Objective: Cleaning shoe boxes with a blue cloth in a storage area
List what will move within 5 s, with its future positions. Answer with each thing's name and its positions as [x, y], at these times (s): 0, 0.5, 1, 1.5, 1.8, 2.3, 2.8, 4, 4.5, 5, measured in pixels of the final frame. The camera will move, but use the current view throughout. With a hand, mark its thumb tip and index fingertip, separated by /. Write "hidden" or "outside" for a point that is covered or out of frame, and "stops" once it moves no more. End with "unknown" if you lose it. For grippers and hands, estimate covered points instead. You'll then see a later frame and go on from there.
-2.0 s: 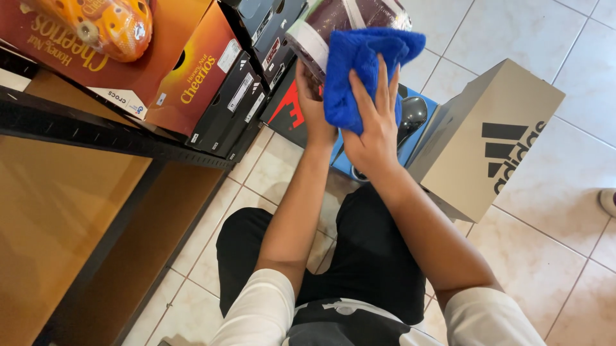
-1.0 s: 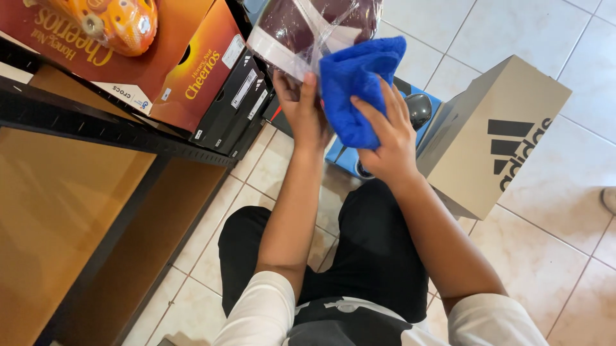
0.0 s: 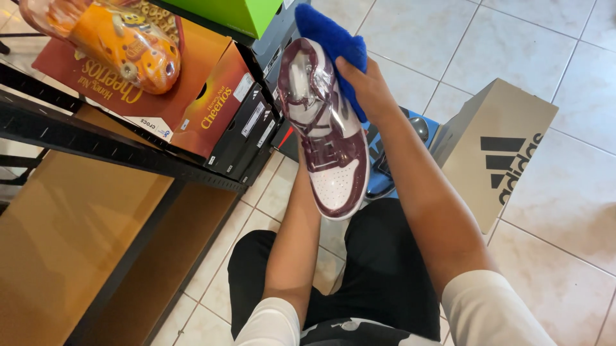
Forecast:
blue cloth: [337, 50] [365, 44] [377, 93] [373, 89] [362, 110] [342, 129] [343, 136] [362, 101] [411, 90] [400, 90]
maroon and white sneaker: hidden hidden [320, 131] [322, 133] [305, 124] [291, 110] [290, 107] [316, 123] [295, 135] [291, 136]
right hand: [341, 63]/[335, 61] [365, 68]/[362, 71] [368, 117]/[371, 113] [377, 105]/[369, 106] [351, 130]/[351, 124] [328, 164]/[336, 146] [337, 164]/[336, 154] [366, 97]/[365, 93] [422, 83]/[424, 75] [415, 76]/[420, 65]

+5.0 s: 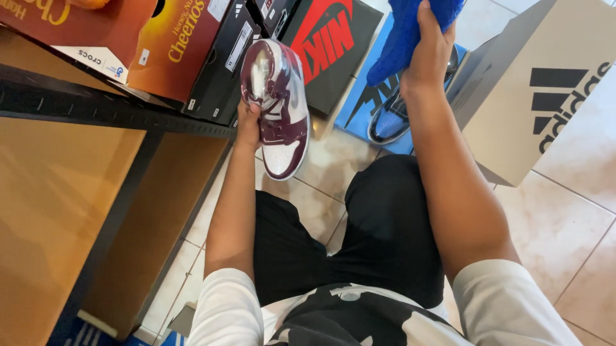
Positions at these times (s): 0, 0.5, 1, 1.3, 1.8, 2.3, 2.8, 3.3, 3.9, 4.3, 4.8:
blue cloth: [406, 34] [416, 32] [500, 42] [485, 34] [468, 34] [456, 35] [451, 31] [438, 38] [436, 30] [428, 29] [380, 46]
maroon and white sneaker: [277, 108] [288, 122] [337, 92] [352, 95] [356, 79] [356, 79] [356, 79] [356, 79] [362, 89] [353, 121] [353, 121]
black and red Nike shoe box: [327, 48] [327, 48] [327, 48] [327, 48] [327, 48] [327, 48] [315, 42] [312, 53] [313, 54] [311, 65] [300, 69]
left hand: [255, 107]/[260, 85] [288, 119]/[272, 100] [342, 100]/[335, 73] [351, 110]/[345, 84] [286, 94]/[287, 102] [282, 95]/[295, 101] [284, 93]/[288, 98] [286, 87]/[276, 103] [335, 113]/[332, 108] [289, 92]/[282, 114] [275, 100]/[279, 114]
right hand: [427, 13]/outside outside [535, 40]/[529, 18] [506, 39]/[507, 21] [487, 36]/[488, 21] [471, 41]/[467, 29] [465, 39]/[459, 27] [452, 42]/[463, 34] [451, 35]/[451, 21] [439, 38]/[451, 26] [378, 61]/[384, 42]

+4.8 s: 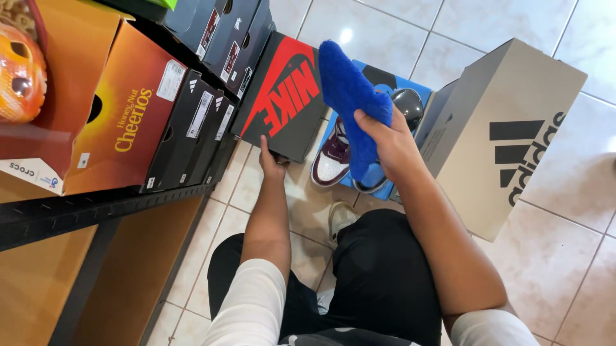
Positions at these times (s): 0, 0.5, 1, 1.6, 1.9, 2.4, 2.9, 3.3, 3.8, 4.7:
blue cloth: [354, 101] [353, 98] [368, 88] [349, 84] [317, 65] [337, 38] [292, 107] [351, 3] [396, 19] [358, 6]
black and red Nike shoe box: [285, 96] [278, 107] [287, 98] [290, 95] [296, 87] [310, 88] [327, 84] [330, 111] [312, 100] [311, 108]
left hand: [262, 131]/[268, 141] [252, 142]/[256, 151] [263, 133]/[247, 142] [258, 139]/[251, 140] [254, 144]/[250, 130] [255, 155]/[238, 130] [251, 151]/[240, 136] [251, 174]/[240, 140] [236, 173]/[241, 154] [234, 179]/[231, 148]
right hand: [352, 117]/[357, 95] [357, 114]/[359, 94] [371, 103]/[373, 89] [341, 103]/[352, 76] [330, 107]/[324, 68] [337, 70]/[318, 23] [306, 143]/[273, 114] [348, 35]/outside [408, 68]/[400, 15] [369, 52]/outside

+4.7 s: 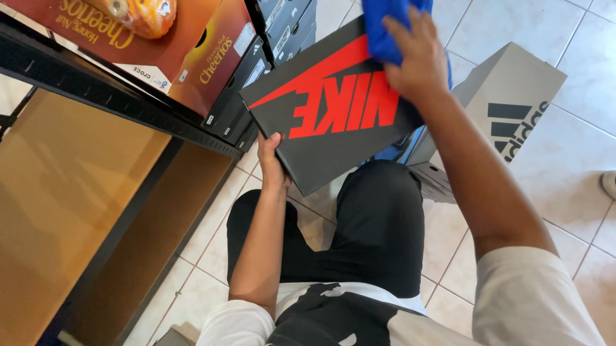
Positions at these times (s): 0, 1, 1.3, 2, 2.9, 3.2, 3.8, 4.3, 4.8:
blue cloth: [393, 31] [289, 85] [317, 111] [392, 29] [380, 44] [305, 94] [398, 45] [403, 85] [476, 96]
black and red Nike shoe box: [342, 102] [374, 83] [346, 66] [332, 88] [334, 125] [339, 115] [319, 127] [311, 127] [350, 99]
left hand: [275, 139]/[275, 119] [288, 122]/[287, 103] [274, 113]/[266, 102] [268, 119]/[253, 110] [269, 144]/[257, 126] [261, 141]/[268, 139] [232, 165]/[249, 153] [223, 156]/[241, 155] [263, 140]/[275, 140]
right hand: [394, 63]/[389, 17] [290, 121]/[267, 94] [314, 150]/[295, 118] [387, 66]/[384, 27] [374, 84]/[366, 45] [314, 139]/[285, 112] [415, 55]/[394, 52] [407, 99]/[403, 94] [455, 113]/[452, 101]

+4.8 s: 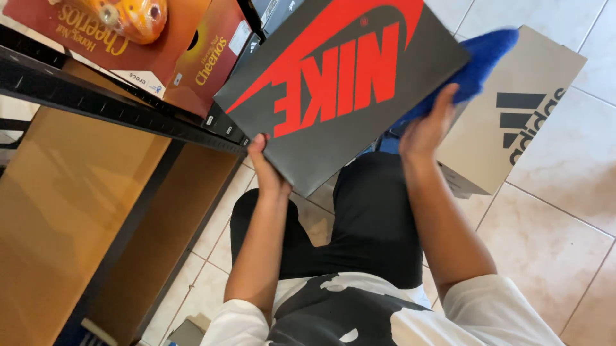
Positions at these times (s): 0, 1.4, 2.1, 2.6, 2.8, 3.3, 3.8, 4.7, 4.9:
blue cloth: [474, 67] [477, 78] [454, 59] [515, 106] [478, 111] [433, 125] [481, 74] [441, 40] [449, 29]
black and red Nike shoe box: [342, 82] [381, 73] [356, 75] [398, 67] [395, 62] [366, 47] [351, 28] [321, 84] [320, 85]
left hand: [256, 131]/[269, 129] [233, 58]/[268, 44] [264, 54]/[284, 50] [308, 52]/[316, 37] [312, 64]/[309, 47] [306, 75]/[276, 70] [297, 96]/[271, 93] [224, 105]/[223, 93] [226, 117]/[214, 104]
right hand: [452, 88]/[449, 75] [443, 111]/[432, 92] [456, 89]/[429, 83] [479, 124]/[484, 104] [444, 128]/[451, 108] [391, 139]/[411, 121] [446, 101]/[454, 73] [440, 70]/[435, 57] [450, 53]/[449, 47]

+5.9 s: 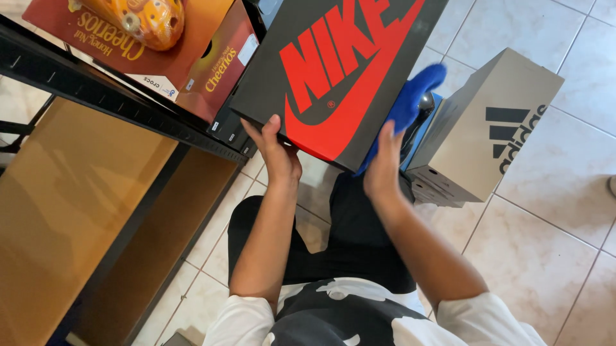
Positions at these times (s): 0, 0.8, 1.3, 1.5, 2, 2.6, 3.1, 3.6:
blue cloth: [409, 104] [439, 83] [425, 115] [419, 120] [429, 121] [432, 111] [511, 2] hidden
black and red Nike shoe box: [342, 62] [351, 77] [344, 88] [342, 91] [355, 91] [357, 90] outside hidden
left hand: [274, 116]/[242, 115] [283, 138]/[243, 128] [266, 150]/[235, 137] [269, 151]/[231, 134] [268, 138]/[243, 127] [272, 149]/[243, 133] [254, 108]/[210, 95] outside
right hand: [391, 125]/[402, 108] [411, 99]/[422, 86] [379, 133]/[410, 111] [378, 142]/[401, 122] [386, 142]/[407, 124] [402, 134]/[412, 120] [460, 51]/[467, 34] unknown

